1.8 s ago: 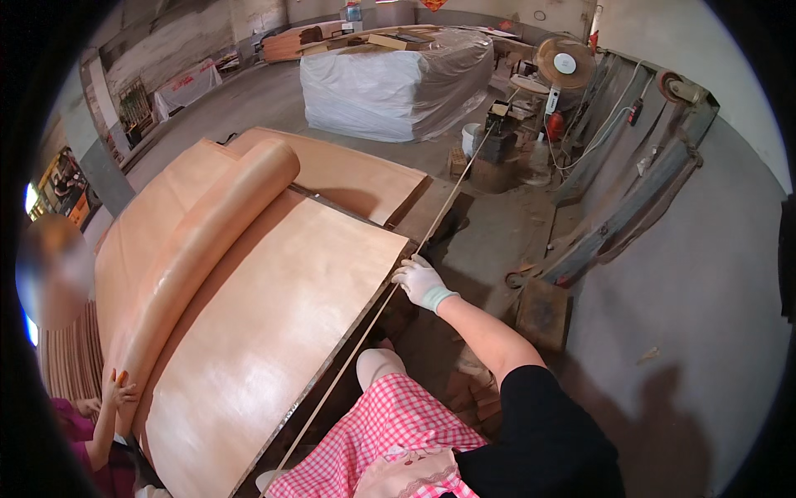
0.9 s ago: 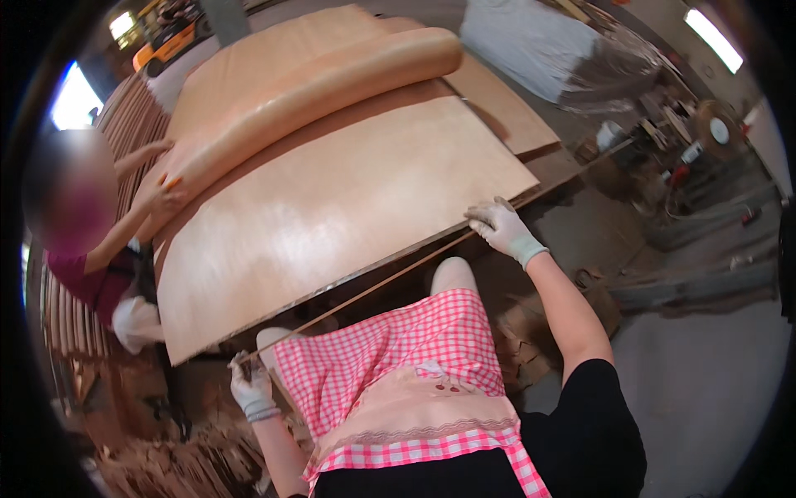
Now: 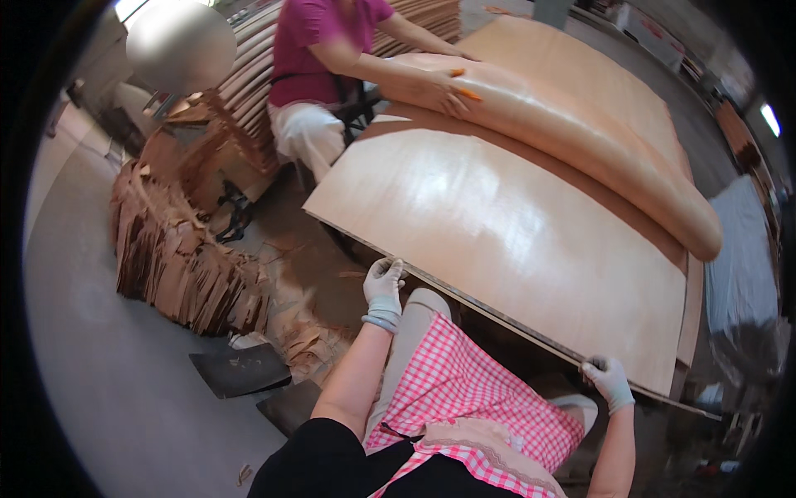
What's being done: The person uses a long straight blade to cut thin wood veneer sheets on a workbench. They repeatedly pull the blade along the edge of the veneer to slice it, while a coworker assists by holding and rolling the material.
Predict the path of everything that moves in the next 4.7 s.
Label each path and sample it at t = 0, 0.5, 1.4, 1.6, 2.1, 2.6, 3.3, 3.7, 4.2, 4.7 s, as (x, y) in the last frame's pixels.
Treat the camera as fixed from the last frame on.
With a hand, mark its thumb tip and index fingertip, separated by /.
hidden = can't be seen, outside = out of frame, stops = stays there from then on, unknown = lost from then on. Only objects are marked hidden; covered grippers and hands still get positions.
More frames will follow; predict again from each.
long thin brown tape strip: (500, 319) (445, 288) (440, 276) (444, 280) (447, 288) (465, 301) (552, 344) (568, 349) (587, 361) (578, 361)
left hand: (399, 259)/(394, 260) (320, 219)/(317, 221) (308, 212)/(304, 216) (311, 207)/(310, 211) (309, 210)/(305, 213) (293, 209)/(270, 210) (376, 206)/(367, 186) (558, 336)/(564, 302) (547, 331)/(555, 297) unknown
right hand: (585, 366)/(581, 372) (577, 350)/(574, 353) (603, 357)/(604, 357) (609, 367)/(609, 368) (611, 369)/(612, 375) (596, 357)/(602, 360) (582, 355)/(589, 359) (580, 354)/(583, 354) (647, 390)/(646, 389) (654, 393)/(655, 392)

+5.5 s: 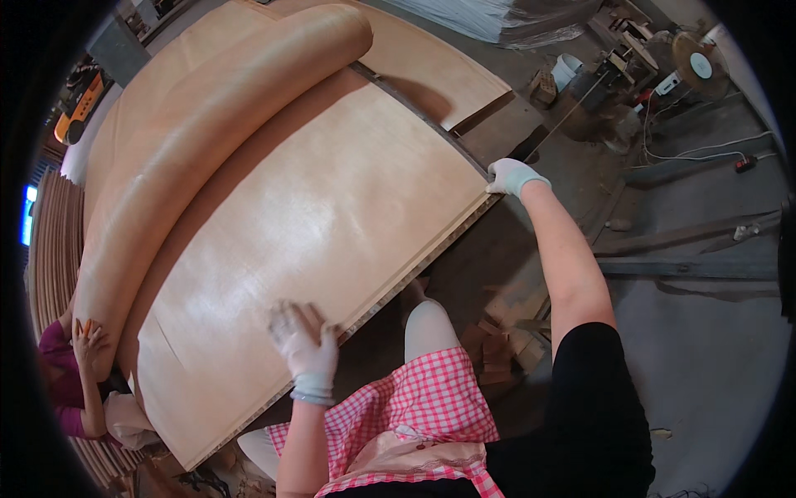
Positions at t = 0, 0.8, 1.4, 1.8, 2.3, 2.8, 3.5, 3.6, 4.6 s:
long thin brown tape strip: (371, 299) (406, 271) (544, 160) (545, 192) (544, 155) (556, 189) (438, 411) (441, 416) (423, 406)
left hand: (326, 325)/(286, 300) (487, 244)/(484, 202) (481, 236)/(484, 199) (467, 298)/(467, 255) (414, 309)/(405, 268) (397, 329)/(383, 289) (320, 461)/(307, 460) (321, 461)/(308, 460) (314, 441)/(319, 442)
right hand: (490, 191)/(492, 180) (490, 195)/(489, 190) (500, 183)/(502, 183) (487, 247)/(487, 248) (499, 197)/(499, 189) (487, 233)/(487, 239) (317, 465)/(314, 464) (317, 467)/(314, 466) (314, 462)/(298, 438)

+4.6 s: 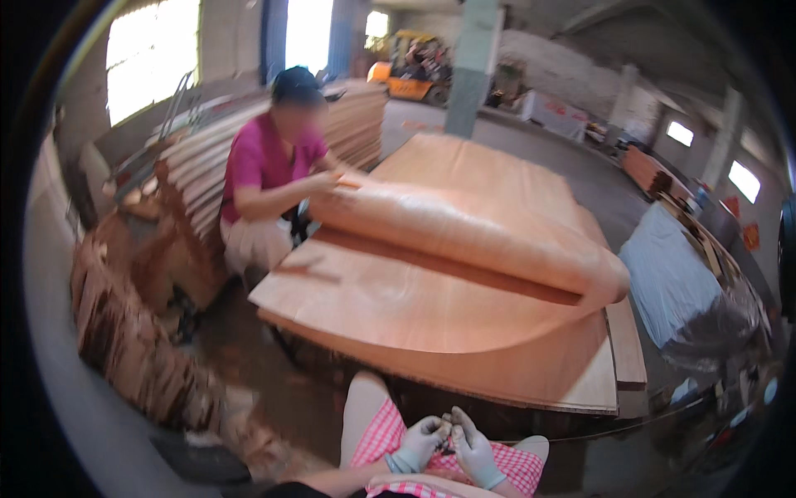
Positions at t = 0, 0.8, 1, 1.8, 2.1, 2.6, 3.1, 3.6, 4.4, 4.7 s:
long thin brown tape strip: (566, 438) (397, 376) (382, 373) (373, 373) (403, 389) (462, 396) (513, 407) (534, 411) (588, 413) (562, 418)
left hand: (448, 426)/(447, 430) (285, 327)/(285, 331) (266, 318)/(264, 320) (258, 319)/(249, 321) (255, 314)/(252, 324) (329, 324)/(315, 311) (489, 402)/(486, 364) (478, 401)/(477, 362) (511, 426)/(513, 414) (483, 425)/(482, 420)
right hand: (454, 430)/(454, 413) (532, 411)/(531, 414) (522, 410)/(526, 414) (506, 403)/(509, 407) (528, 408)/(536, 411) (516, 409)/(526, 414) (548, 413)/(548, 414) (603, 418)/(606, 418) (513, 420)/(511, 420) (479, 419)/(478, 414)

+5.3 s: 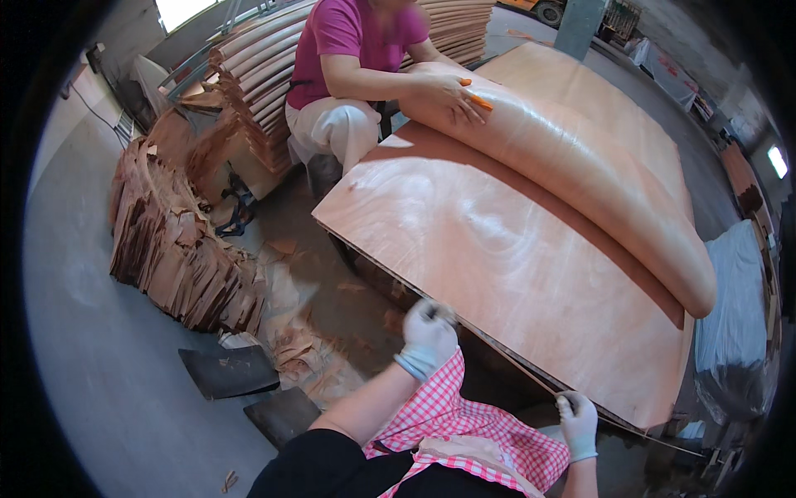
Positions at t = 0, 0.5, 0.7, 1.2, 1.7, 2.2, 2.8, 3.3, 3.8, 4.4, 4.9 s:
long thin brown tape strip: (516, 361) (444, 310) (445, 311) (484, 338) (555, 379) (579, 393) (633, 435) (483, 323) (455, 317) (541, 374) (577, 395)
left hand: (446, 313)/(442, 312) (325, 218)/(318, 221) (319, 217)/(314, 218) (317, 213)/(289, 207) (547, 369)/(556, 329) (530, 360)/(541, 318) (573, 425)/(580, 412) (377, 254)/(377, 252) (321, 218)/(316, 215) (497, 321)/(499, 296) (540, 367)/(549, 324)
right hand: (560, 400)/(559, 397) (575, 393)/(578, 398) (565, 386)/(569, 391) (574, 390)/(579, 396) (566, 384)/(568, 387) (636, 427)/(636, 425) (580, 421)/(581, 418) (587, 396)/(585, 396) (594, 403)/(597, 405) (575, 391)/(582, 396) (632, 431)/(632, 429)

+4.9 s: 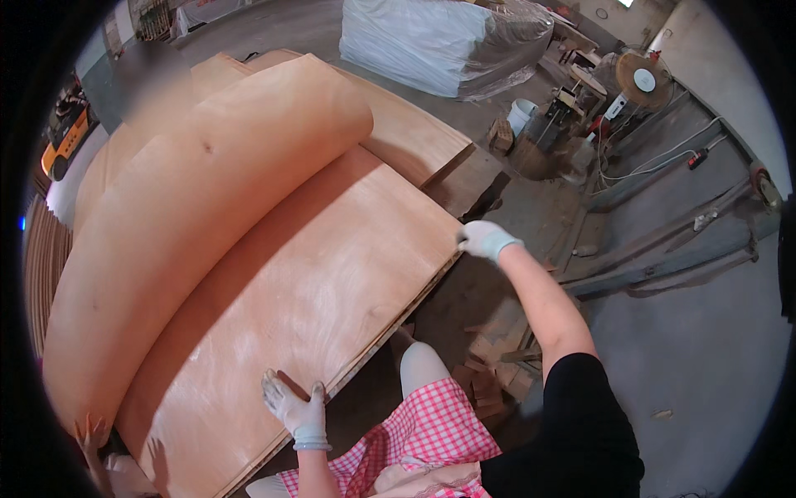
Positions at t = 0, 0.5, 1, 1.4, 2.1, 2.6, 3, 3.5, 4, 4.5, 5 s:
long thin brown tape strip: (367, 346) (498, 198) (298, 424) (262, 453) (344, 373) (375, 336) (474, 216) (288, 434) (263, 453) (324, 394) (371, 338)
left hand: (319, 387)/(269, 371) (330, 392)/(300, 382) (262, 451)/(258, 450) outside (322, 380)/(284, 363) (324, 383)/(278, 364) (349, 385)/(323, 374) (258, 453)/(255, 456) outside (233, 438)/(212, 431) (328, 376)/(284, 354)
right hand: (460, 251)/(459, 246) (442, 255)/(448, 255) (345, 404)/(344, 388) (397, 315)/(405, 303) (369, 341)/(380, 327) (463, 237)/(463, 233) (429, 279)/(432, 277) (327, 416)/(325, 404) (405, 309)/(412, 297) (382, 327)/(394, 313) (451, 252)/(451, 247)

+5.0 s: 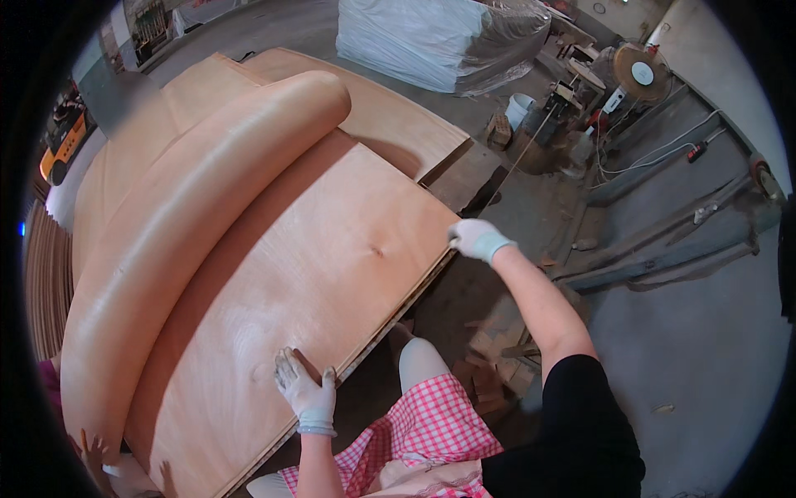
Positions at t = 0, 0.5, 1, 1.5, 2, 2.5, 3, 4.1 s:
long thin brown tape strip: (371, 334) (482, 208) (380, 385) (263, 455) (272, 447) (340, 369) (374, 331) (259, 448)
left hand: (328, 372)/(284, 350) (342, 375)/(320, 367) (340, 433)/(331, 423) outside outside (305, 385)/(274, 372) (327, 369)/(286, 354) outside/(204, 497)
right hand: (450, 247)/(450, 242) (432, 264)/(436, 261) (326, 442)/(326, 437) (379, 337)/(383, 333) (380, 321)/(394, 304) (369, 336)/(381, 322) (458, 233)/(457, 229) (365, 352)/(370, 347)

